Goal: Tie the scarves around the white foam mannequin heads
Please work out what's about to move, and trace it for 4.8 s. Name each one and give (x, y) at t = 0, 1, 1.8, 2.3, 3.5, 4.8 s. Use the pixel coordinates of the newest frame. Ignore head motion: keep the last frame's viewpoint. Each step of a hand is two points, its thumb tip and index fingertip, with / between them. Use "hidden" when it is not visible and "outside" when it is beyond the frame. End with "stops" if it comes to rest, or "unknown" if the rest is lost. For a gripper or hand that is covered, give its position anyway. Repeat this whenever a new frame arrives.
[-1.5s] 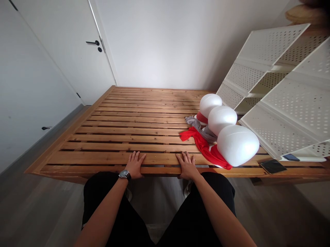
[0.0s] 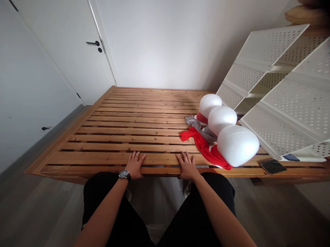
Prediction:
white foam mannequin head: (236, 145) (236, 145) (236, 145) (236, 145) (236, 145) (250, 120)
bright red scarf: (205, 148) (205, 148) (205, 148) (205, 148) (205, 148) (196, 144)

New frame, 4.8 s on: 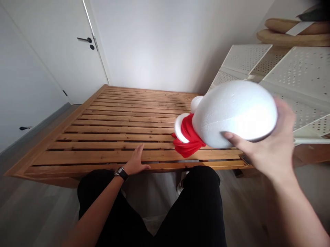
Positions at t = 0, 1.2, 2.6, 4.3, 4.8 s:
white foam mannequin head: (231, 115) (160, 134) (166, 138) stops
bright red scarf: (189, 139) (161, 167) (162, 168) (149, 158) (153, 165)
left hand: (151, 166)/(144, 142) (163, 177)/(161, 176) (164, 154)/(164, 156) unknown
right hand: (224, 135)/(273, 100) (155, 138)/(172, 123) (162, 154)/(162, 157) (174, 143)/(174, 143) (152, 170)/(157, 164)

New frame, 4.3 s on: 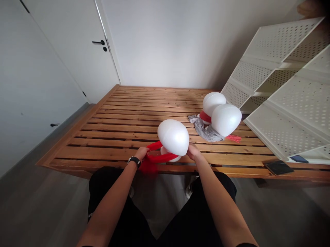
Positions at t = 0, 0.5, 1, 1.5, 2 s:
bright red scarf: (156, 158) (160, 166) (159, 168) (175, 166) (188, 158)
right hand: (183, 144)/(182, 144) (158, 172)/(163, 165) (163, 169)/(164, 170) (187, 168)/(184, 171) (208, 156)/(205, 157)

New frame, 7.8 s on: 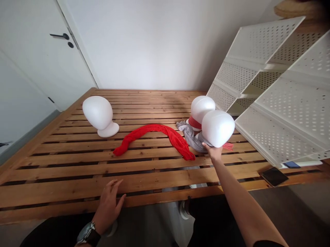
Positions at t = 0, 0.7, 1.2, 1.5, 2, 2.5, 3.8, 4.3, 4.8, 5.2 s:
white foam mannequin head: (217, 128) (217, 127) (260, 118) outside (126, 201) (137, 165) (145, 179) stops
gray scarf: (194, 140) (196, 139) (223, 151) (270, 183) (197, 225) (151, 191) (149, 192) (150, 195) (149, 193) (142, 188)
left hand: (123, 194)/(123, 180) (126, 192)/(128, 182) (126, 192)/(128, 182) (133, 200)/(134, 188) (144, 216)/(138, 188) (149, 177)/(142, 163) unknown
right hand: (204, 142)/(214, 138) (209, 145)/(211, 145) (247, 145)/(245, 141) (288, 151)/(278, 143) (149, 217)/(145, 202) (145, 221)/(144, 213) (151, 181)/(152, 184) (153, 181)/(150, 181) (154, 179)/(155, 182) (164, 169)/(166, 173)

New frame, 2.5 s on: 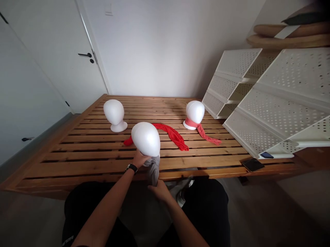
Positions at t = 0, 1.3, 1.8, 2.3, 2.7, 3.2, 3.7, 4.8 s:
white foam mannequin head: (146, 141) (151, 147) stops
gray scarf: (154, 170) (152, 170) (153, 173) (151, 171) (146, 168) (148, 170) (153, 169) (168, 168)
right hand: (149, 187)/(148, 183) (154, 161)/(154, 164) (155, 161)/(152, 162) (156, 160)/(157, 162) (164, 153)/(165, 157) (150, 169)/(152, 174) (174, 156)/(176, 162) (181, 162)/(180, 162)

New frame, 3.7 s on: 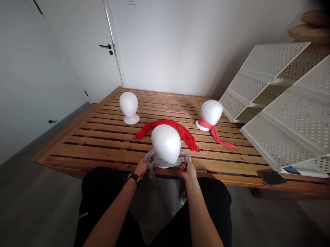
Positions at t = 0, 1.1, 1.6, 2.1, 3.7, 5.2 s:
white foam mannequin head: (166, 144) (166, 144) (166, 144) (166, 144) (116, 120) (128, 118)
gray scarf: (162, 164) (179, 166) (188, 142) (171, 121) stops
right hand: (184, 155)/(185, 160) (191, 162)/(190, 162) (203, 136)/(205, 138) (189, 135)/(191, 134) (158, 179)/(157, 160) (209, 128)/(214, 125)

